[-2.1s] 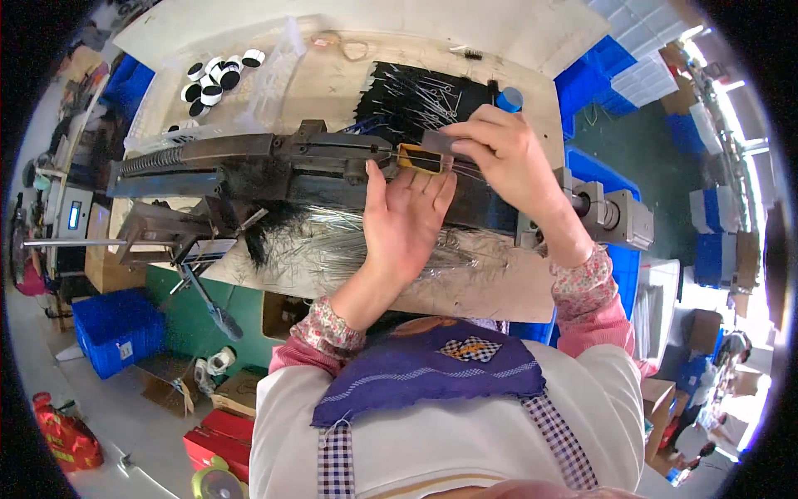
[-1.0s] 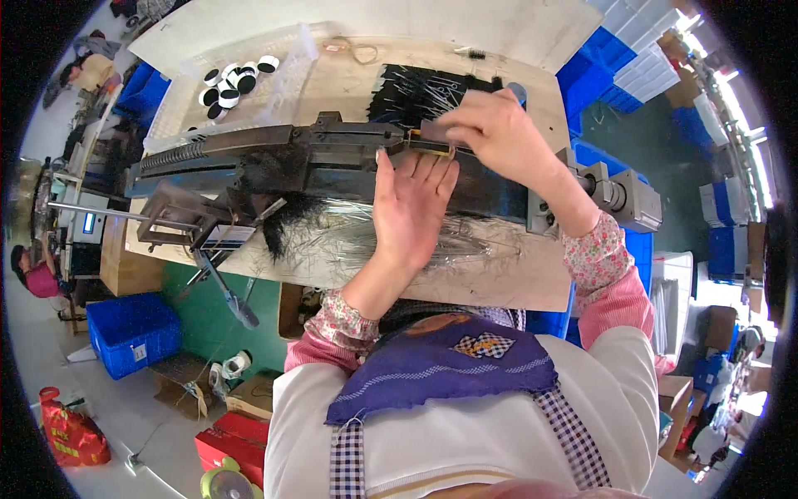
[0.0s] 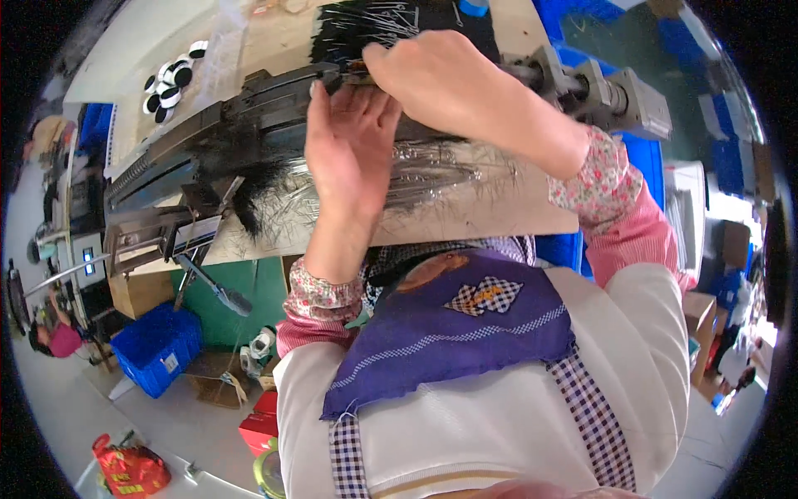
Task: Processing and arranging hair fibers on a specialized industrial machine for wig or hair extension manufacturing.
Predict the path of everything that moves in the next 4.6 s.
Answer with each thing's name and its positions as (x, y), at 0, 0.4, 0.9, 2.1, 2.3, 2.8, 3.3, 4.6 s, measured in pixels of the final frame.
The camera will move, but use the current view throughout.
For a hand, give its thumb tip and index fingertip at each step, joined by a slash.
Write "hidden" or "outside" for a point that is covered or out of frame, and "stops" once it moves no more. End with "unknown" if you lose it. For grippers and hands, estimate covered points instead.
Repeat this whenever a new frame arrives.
small yellow fiber holder: (357, 69) (422, 101) (423, 110) (423, 110) (423, 110) (423, 110) (423, 110) (507, 194)
small flat gray metal comb: (419, 99) (444, 130) (466, 162) (426, 99) (400, 44) (406, 69) (360, 74) (510, 179)
silver clamp lever: hidden (366, 147) (366, 147) (259, 143) (262, 163) (262, 163) (258, 155) (343, 146)
blue-gray lever handle: (232, 299) (232, 299) (196, 320) (230, 308) stops
metal thread snips: hidden hidden hidden (186, 166) (305, 231) hidden hidden hidden
left hand: (316, 85)/(359, 88) (398, 105)/(414, 100) (202, 319)/(169, 330) (217, 169)/(218, 165) (331, 217)/(355, 215) (372, 87)/(371, 88) (251, 125)/(277, 115) (433, 71)/(444, 95)
right hand: (399, 76)/(395, 61) (450, 169)/(444, 157) (462, 174)/(460, 157) (443, 95)/(423, 76) (425, 45)/(409, 34) (408, 79)/(395, 63) (355, 82)/(351, 71) (502, 180)/(511, 170)

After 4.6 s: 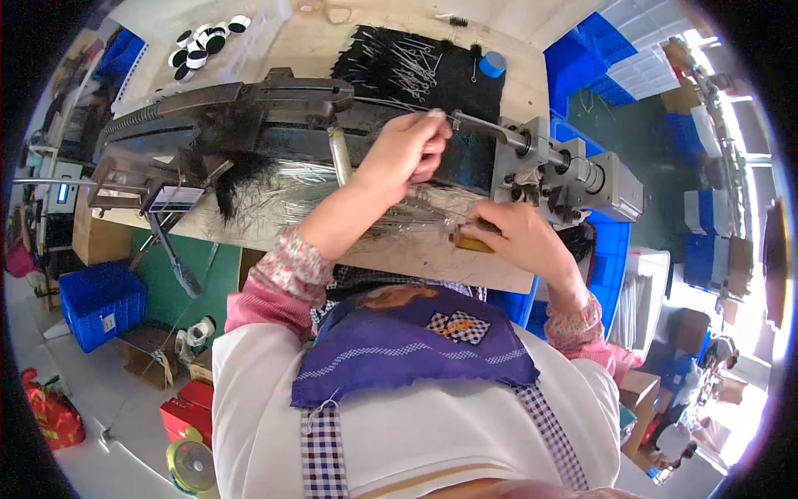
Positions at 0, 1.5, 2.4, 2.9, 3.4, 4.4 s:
small yellow fiber holder: (474, 240) (382, 94) (387, 99) (382, 96) (381, 100) (427, 143)
small flat gray metal comb: (480, 226) hidden (383, 81) (406, 54) hidden hidden
blue-gray lever handle: (186, 278) (186, 278) (186, 278) (186, 278) (186, 278) (159, 254)
left hand: (440, 112)/(443, 136) (338, 96)/(411, 97) (326, 96)/(397, 93) (327, 102)/(387, 104) (354, 93)/(387, 101) (178, 268)/(146, 268)
right hand: (473, 225)/(483, 219) (410, 122)/(383, 94) (396, 82)/(387, 73) (412, 72)/(412, 56) (412, 101)/(415, 88) (518, 172)/(520, 164)

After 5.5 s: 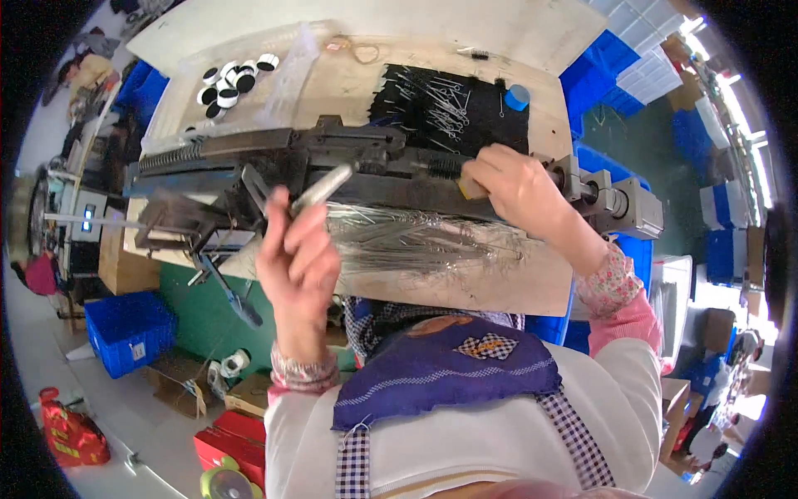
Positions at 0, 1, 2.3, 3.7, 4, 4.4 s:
small yellow fiber holder: (466, 188) (466, 188) hidden (424, 144) (437, 144) (423, 146)
small flat gray metal comb: (473, 186) (482, 168) (429, 180) hidden (452, 113) (448, 126)
silver clamp lever: (320, 190) (407, 208) stops
left hand: (273, 217)/(283, 214) (466, 176)/(450, 171) (382, 215)/(382, 226) (432, 152)/(446, 165) (420, 140)/(462, 143) (381, 143)/(441, 137)
right hand: (483, 187)/(477, 177) (479, 169)/(484, 159) (430, 167)/(425, 154) (447, 145)/(438, 141) (443, 133)/(434, 132) (477, 141)/(453, 123)

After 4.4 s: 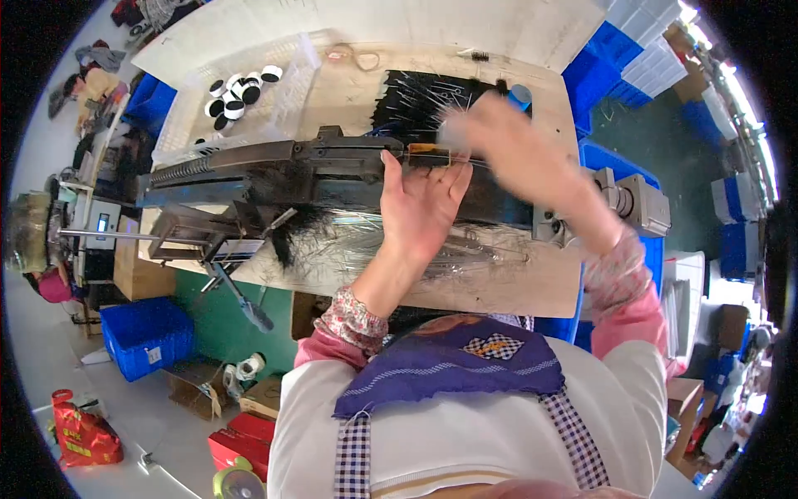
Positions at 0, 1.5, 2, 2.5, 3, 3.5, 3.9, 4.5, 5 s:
small yellow fiber holder: (428, 152) (415, 152) (465, 170) (475, 187) stops
small flat gray metal comb: (450, 132) hidden (477, 253) (493, 248) (483, 245) (504, 252) (534, 241) (454, 165) (452, 149)
blue-gray lever handle: (256, 314) (256, 314) (256, 314) (220, 305) (256, 313) stops
metal thread snips: hidden hidden hidden hidden hidden hidden hidden (401, 201) (327, 265)
black bristle twisted-wire brush: hidden hidden (440, 157) (440, 157) (440, 157) (440, 157) (440, 157) (439, 150) (437, 126)
left hand: (385, 151)/(445, 143) (373, 146)/(421, 164) (444, 174)/(460, 170) (233, 301)/(196, 292) (299, 266)/(255, 254) (411, 273)/(414, 245) (494, 239)/(505, 197) (415, 213)/(427, 222) (331, 271)/(351, 295)
right hand: (480, 146)/(455, 129) (445, 159)/(448, 152) (481, 256)/(473, 241) (482, 255)/(483, 246) (489, 251)/(485, 236) (496, 256)/(500, 246) (537, 242)/(532, 225) (476, 171)/(461, 154) (471, 152)/(468, 145)

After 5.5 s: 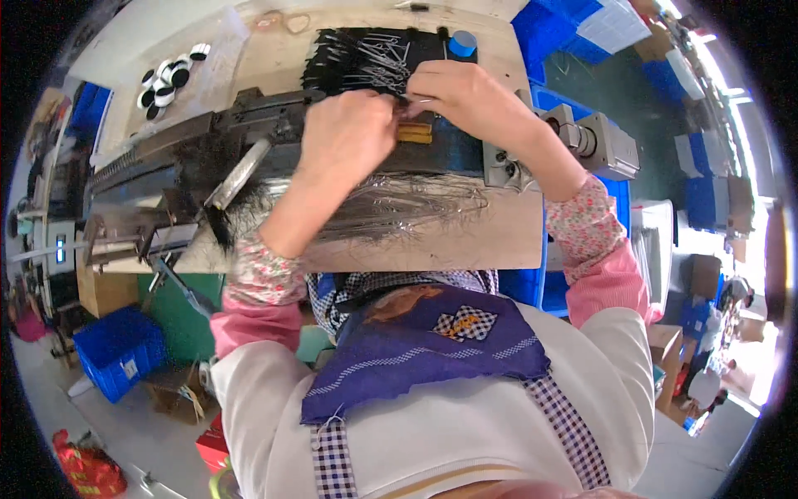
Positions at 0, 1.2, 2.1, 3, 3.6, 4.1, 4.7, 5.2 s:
small yellow fiber holder: (415, 131) hidden (447, 227) (382, 96) (366, 102) (365, 98) (353, 99) (384, 118)
small flat gray metal comb: (416, 105) (376, 150) (450, 211) (394, 66) (381, 93) (372, 87) (418, 151) (447, 198)
left hand: (392, 114)/(385, 110) (322, 189)/(327, 196) (402, 102)/(408, 120) (358, 96)/(402, 93) (304, 114)/(372, 94) (307, 102)/(370, 89) (297, 114)/(364, 101) (364, 124)/(382, 116)
right hand: (417, 109)/(417, 96) (384, 127)/(362, 119) (455, 213)/(460, 204) (383, 90)/(374, 94) (405, 85)/(395, 78) (392, 90)/(384, 83) (384, 121)/(384, 95) (455, 208)/(449, 188)

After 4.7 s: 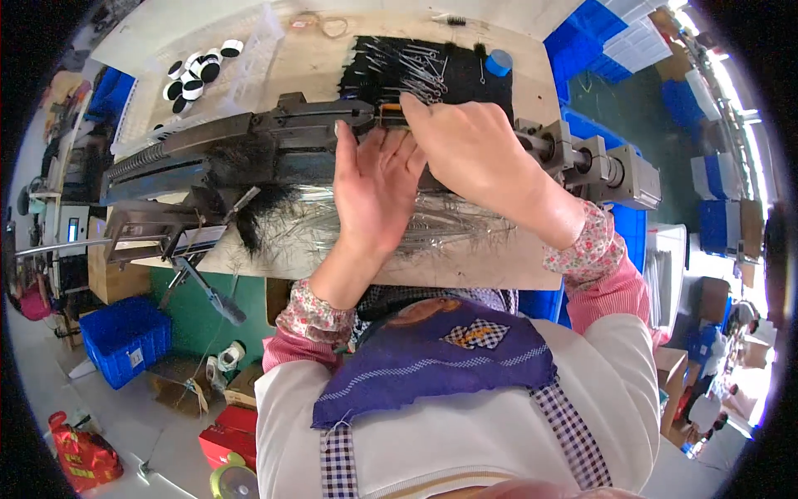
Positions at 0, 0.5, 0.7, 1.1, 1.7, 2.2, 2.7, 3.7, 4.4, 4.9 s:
small yellow fiber holder: (391, 114) (420, 134) (446, 151) (474, 148) (474, 148) (474, 148) (474, 148) (474, 148) (474, 148) (451, 168)
small flat gray metal comb: (454, 171) (478, 218) (501, 221) (503, 228) (515, 230) (534, 145) (439, 150) (407, 112) (440, 209) (448, 155)
silver clamp lever: (370, 181) (370, 181) (370, 181) (370, 181) (370, 181) (370, 181) (292, 161) (369, 187) stops
blue-gray lever handle: (227, 308) (227, 308) (227, 308) (198, 305) (227, 303) stops
metal thread snips: hidden hidden hidden hidden hidden (313, 205) (222, 163) hidden hidden hidden
left hand: (336, 125)/(405, 118) (404, 141)/(420, 133) (429, 161)/(440, 156) (203, 293)/(170, 290) (326, 229)/(303, 193) (336, 221)/(357, 210) (250, 175)/(256, 190) (344, 175)/(348, 154) (303, 204)/(325, 219) (236, 212)/(251, 214)
right hand: (425, 140)/(426, 113) (485, 228)/(481, 209) (505, 234)/(502, 217) (507, 235)/(505, 223) (522, 233)/(517, 221) (536, 148)/(533, 132) (464, 149)/(455, 139) (405, 114)/(399, 99) (446, 194)/(420, 168) (463, 159)/(466, 153)

